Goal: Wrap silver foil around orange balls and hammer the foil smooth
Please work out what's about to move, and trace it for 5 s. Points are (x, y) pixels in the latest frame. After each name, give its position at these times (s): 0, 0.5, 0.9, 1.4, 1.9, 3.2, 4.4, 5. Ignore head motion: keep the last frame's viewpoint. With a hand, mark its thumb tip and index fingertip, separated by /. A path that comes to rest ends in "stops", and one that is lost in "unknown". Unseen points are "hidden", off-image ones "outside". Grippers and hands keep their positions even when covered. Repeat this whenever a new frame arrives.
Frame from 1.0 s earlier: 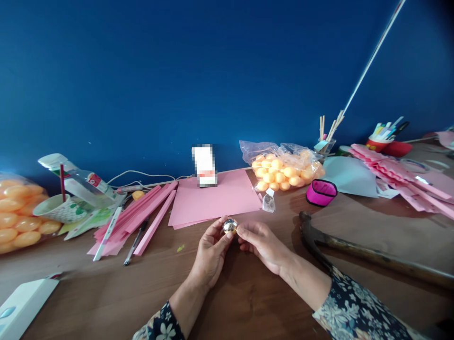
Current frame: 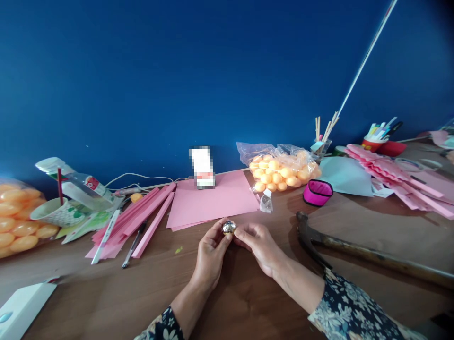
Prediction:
orange ball with silver foil: (228, 229) (229, 230) (228, 230) (229, 230) (229, 232) (228, 235) (228, 234) (234, 237)
claw hammer with wooden handle: (348, 248) (348, 248) (348, 248) (348, 248) (348, 248) (348, 248) (364, 241) (314, 278)
left hand: (231, 234)/(227, 219) (230, 233)/(227, 217) (229, 233)/(227, 219) (224, 229)/(229, 219) (227, 231)/(230, 221) (222, 229)/(227, 220) (231, 235)/(228, 219) (241, 244)/(234, 222)
right hand: (236, 230)/(237, 234) (238, 226)/(240, 228) (235, 229)/(238, 229) (236, 227)/(238, 229) (234, 229)/(237, 230) (321, 234)/(314, 224) (358, 242)/(350, 232) (312, 295)/(294, 278)

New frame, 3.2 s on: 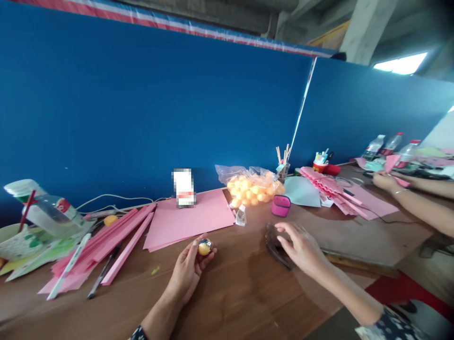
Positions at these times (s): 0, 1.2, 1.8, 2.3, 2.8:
orange ball with silver foil: (205, 247) (205, 246) (210, 248) (214, 252) (215, 253)
claw hammer with wooden handle: (325, 258) (318, 244) (272, 275) (250, 272) (250, 268)
left hand: (200, 242)/(205, 234) (207, 245)/(206, 233) (216, 253)/(211, 235) (221, 259)/(218, 239) (221, 261)/(218, 240)
right hand: (281, 238)/(276, 231) (311, 244)/(306, 237) (264, 279)/(255, 272) (240, 271)/(240, 279) (239, 267)/(237, 274)

